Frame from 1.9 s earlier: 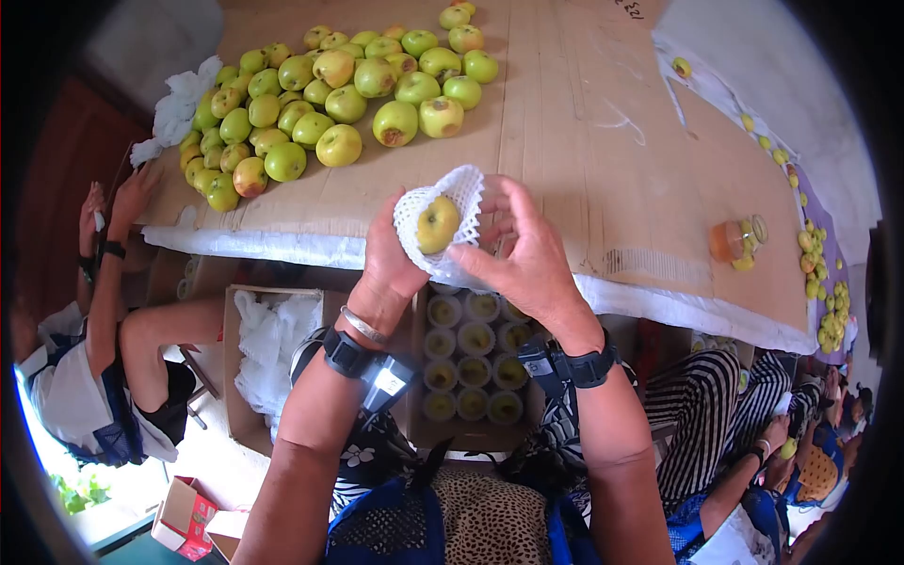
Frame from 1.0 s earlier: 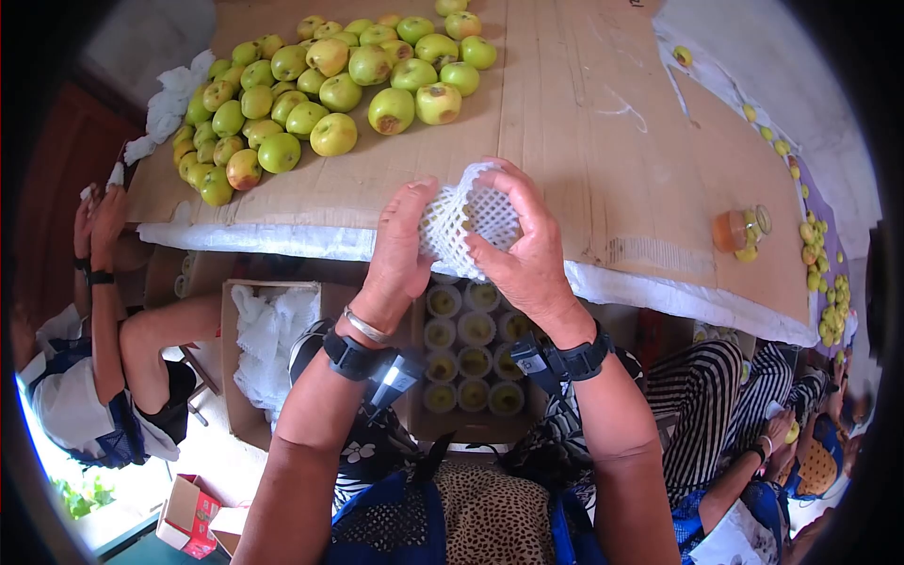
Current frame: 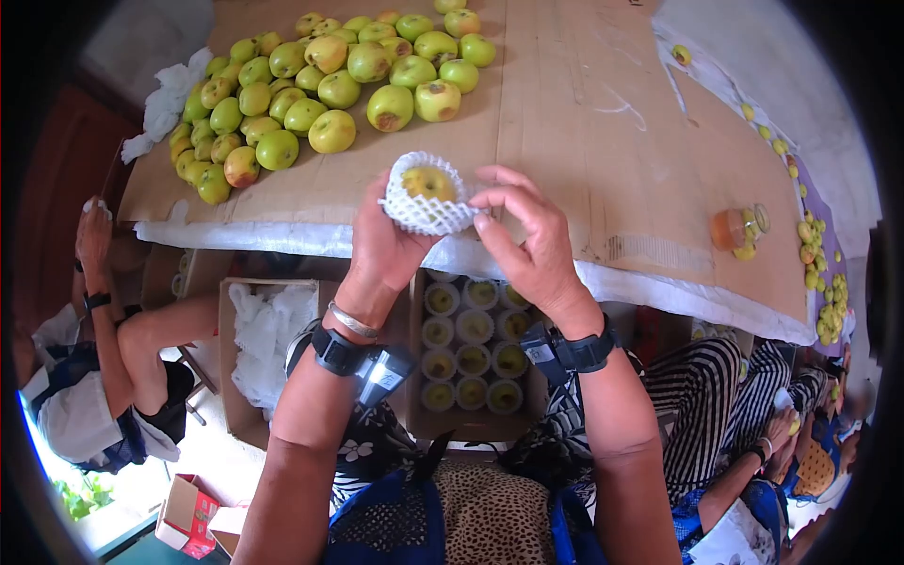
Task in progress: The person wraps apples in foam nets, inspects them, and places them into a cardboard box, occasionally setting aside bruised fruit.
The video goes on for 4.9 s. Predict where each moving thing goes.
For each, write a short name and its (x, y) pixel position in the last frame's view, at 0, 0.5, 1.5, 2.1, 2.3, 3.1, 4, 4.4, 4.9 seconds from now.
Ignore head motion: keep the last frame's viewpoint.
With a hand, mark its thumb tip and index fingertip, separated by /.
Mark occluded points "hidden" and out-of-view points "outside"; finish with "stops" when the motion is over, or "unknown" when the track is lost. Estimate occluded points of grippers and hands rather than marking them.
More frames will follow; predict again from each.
yellow-green apple in white foam net: (427, 194) (437, 202) (469, 220) (442, 252) (442, 271) (424, 292) (456, 323) (450, 254) (440, 248)
left hand: (391, 172)/(426, 161) (395, 181)/(430, 172) (425, 178)/(462, 179) (410, 193)/(465, 197) (410, 203)/(465, 209) (394, 221)/(420, 219) (309, 202)/(348, 201) (308, 210)/(329, 214) (317, 226)/(333, 224)
right hand: (479, 220)/(483, 196) (453, 246)/(466, 218) (454, 248)/(487, 161) (429, 268)/(445, 180) (432, 279)/(435, 203) (389, 294)/(426, 194) (474, 310)/(469, 305) (454, 252)/(465, 254) (438, 246)/(453, 246)

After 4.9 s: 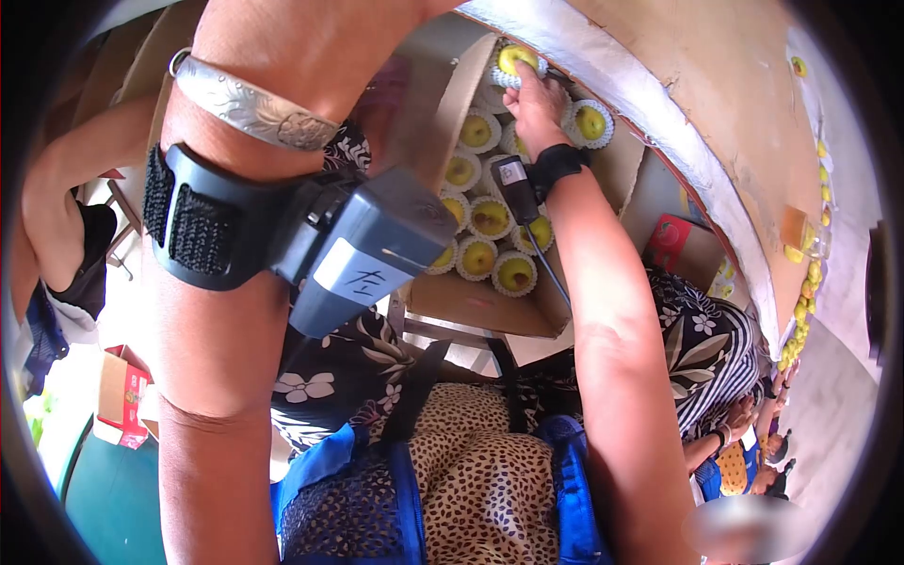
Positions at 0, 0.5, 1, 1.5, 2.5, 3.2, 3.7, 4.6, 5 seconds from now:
yellow-green apple in white foam net: (517, 64) (517, 67) (534, 81) stops
white foam net sleeve: hidden hidden hidden hidden (180, 237) (749, 205) (755, 137) (716, 93) (703, 56)
right hand: (516, 61)/(527, 71) (532, 61)/(550, 70) (496, 328)/(487, 280) (470, 308)/(460, 269) (468, 308)/(451, 265) (775, 271)/(780, 148) (778, 131)/(770, 99) (724, 88)/(726, 56) (742, 64)/(737, 48)

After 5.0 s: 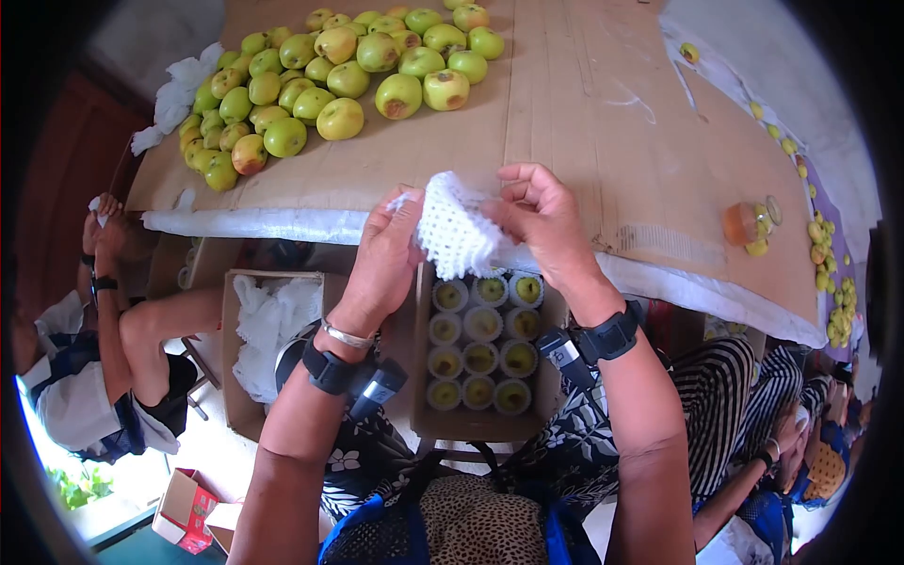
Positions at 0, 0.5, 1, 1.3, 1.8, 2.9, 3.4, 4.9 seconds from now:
white foam net sleeve: (456, 226) (440, 206) (451, 223) (488, 231) (443, 215) (453, 207) (439, 212) (312, 157)
left hand: (417, 195)/(429, 199) (427, 187)/(430, 196) (431, 203)/(424, 203) (461, 241)/(449, 207) (418, 217)/(393, 150) (399, 200)/(392, 150) (448, 218)/(448, 178) (332, 180)/(344, 171)
right hand: (491, 200)/(500, 180) (455, 228)/(471, 203) (478, 204)/(474, 198) (525, 173)/(516, 162) (504, 176)/(500, 168) (508, 181)/(497, 174) (472, 219)/(459, 207) (438, 91)/(472, 70)

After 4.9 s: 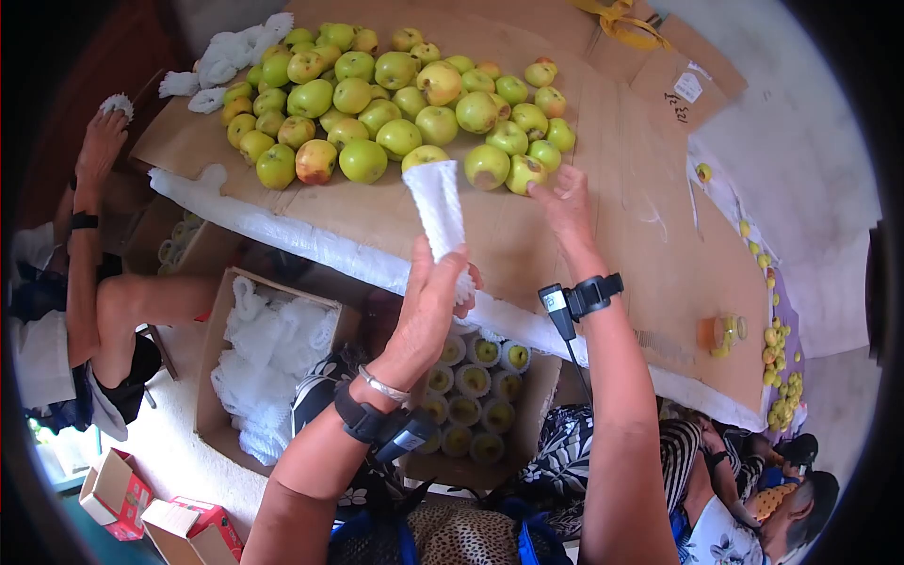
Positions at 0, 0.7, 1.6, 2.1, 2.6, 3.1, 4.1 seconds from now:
white foam net sleeve: (439, 219) (474, 236) (540, 275) (576, 300) (607, 295) (582, 309) (614, 289)
yellow apple with brown bruise: (527, 175) (579, 242) (609, 332) (615, 318) (611, 328) (623, 330) (600, 314)
left hand: (465, 256)/(461, 243) (481, 264)/(483, 242) (523, 302)/(521, 288) (529, 305)/(543, 288) (563, 294)/(563, 276) (567, 300)/(570, 292) (576, 298)/(572, 291)
right hand: (531, 182)/(559, 170) (611, 245)/(574, 232) (630, 350)/(608, 320) (652, 329)/(612, 298) (608, 356)/(626, 308) (653, 346)/(620, 306) (605, 337)/(626, 288)

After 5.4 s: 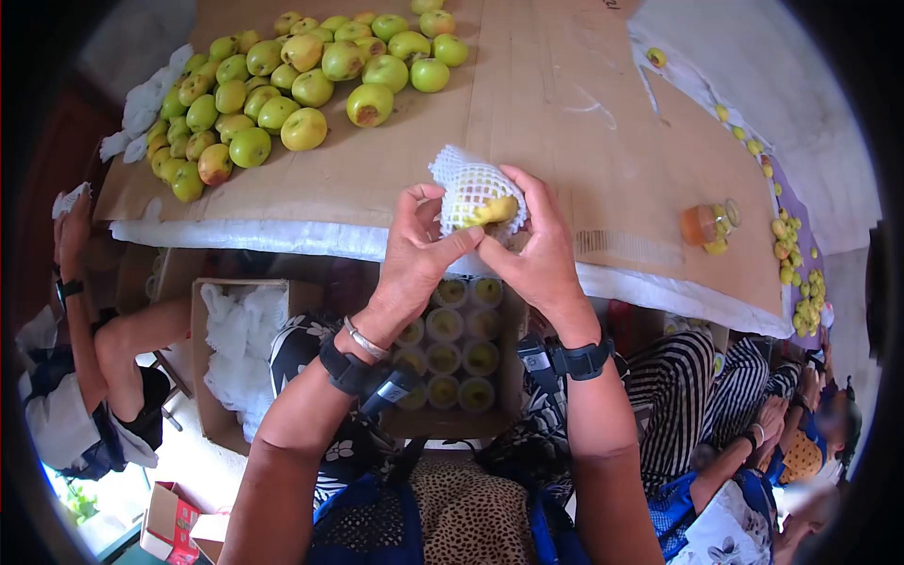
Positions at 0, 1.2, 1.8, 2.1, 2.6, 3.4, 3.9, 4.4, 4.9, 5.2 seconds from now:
white foam net sleeve: (475, 189) (447, 190) (489, 175) (490, 188) (457, 236) (419, 228) (401, 222) (390, 209) (440, 223) (440, 229)
yellow apple with brown bruise: (482, 201) (445, 201) (489, 179) (494, 183) (449, 228) (410, 208) (413, 210) (396, 202) (427, 223) (444, 229)
left hand: (475, 233)/(447, 193) (457, 223)/(421, 169) (451, 222)/(441, 190) (476, 250)/(475, 236) (395, 172)/(418, 151) (359, 177)/(408, 161) (363, 182)/(420, 166) (344, 175)/(398, 160) (390, 180)/(417, 183) (409, 198)/(435, 196)
right hand: (480, 233)/(509, 173) (462, 238)/(480, 192) (473, 220)/(528, 169) (479, 207)/(524, 167) (453, 247)/(469, 196) (482, 227)/(516, 161) (421, 278)/(427, 262) (423, 285)/(427, 254) (437, 247)/(458, 188) (431, 248)/(457, 185)

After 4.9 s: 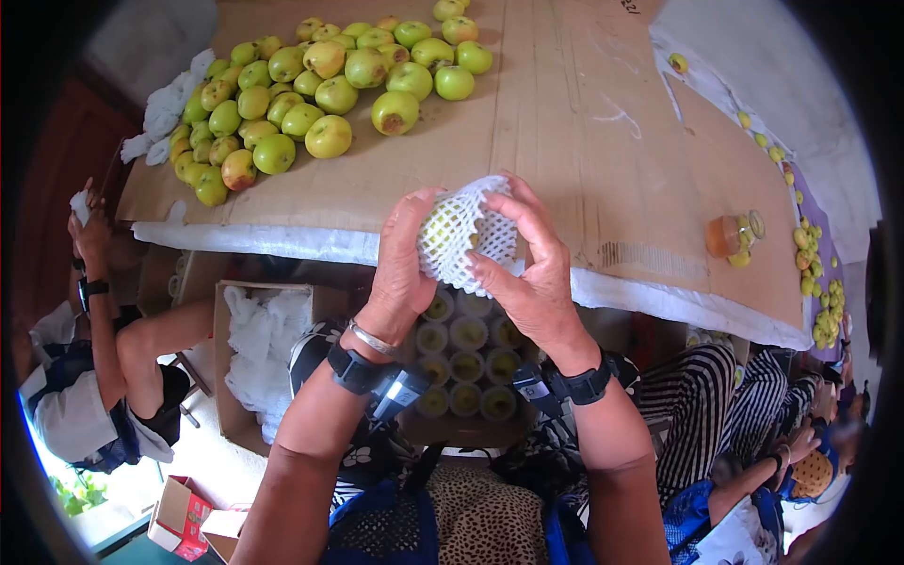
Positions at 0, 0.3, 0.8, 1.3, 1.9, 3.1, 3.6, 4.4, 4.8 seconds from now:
white foam net sleeve: (468, 236) (467, 242) (465, 254) (434, 233) (436, 228) (465, 260) (457, 261) (434, 277) (437, 302)
yellow apple with brown bruise: (455, 236) (472, 242) (474, 251) (436, 214) (437, 217) (466, 243) (453, 240) (430, 252) (438, 279)
left hand: (417, 192)/(444, 195) (437, 209)/(462, 208) (448, 209)/(482, 201) (396, 198)/(435, 185) (391, 201)/(429, 189) (418, 195)/(474, 202) (412, 199)/(459, 200) (389, 212)/(444, 225) (408, 238)/(453, 257)
right hand: (465, 261)/(486, 201) (459, 262)/(486, 199) (491, 243)/(492, 205) (490, 247)/(486, 216) (467, 260)/(479, 243) (456, 287)/(500, 183) (444, 293)/(475, 194) (491, 258)/(478, 220) (477, 278)/(454, 260)

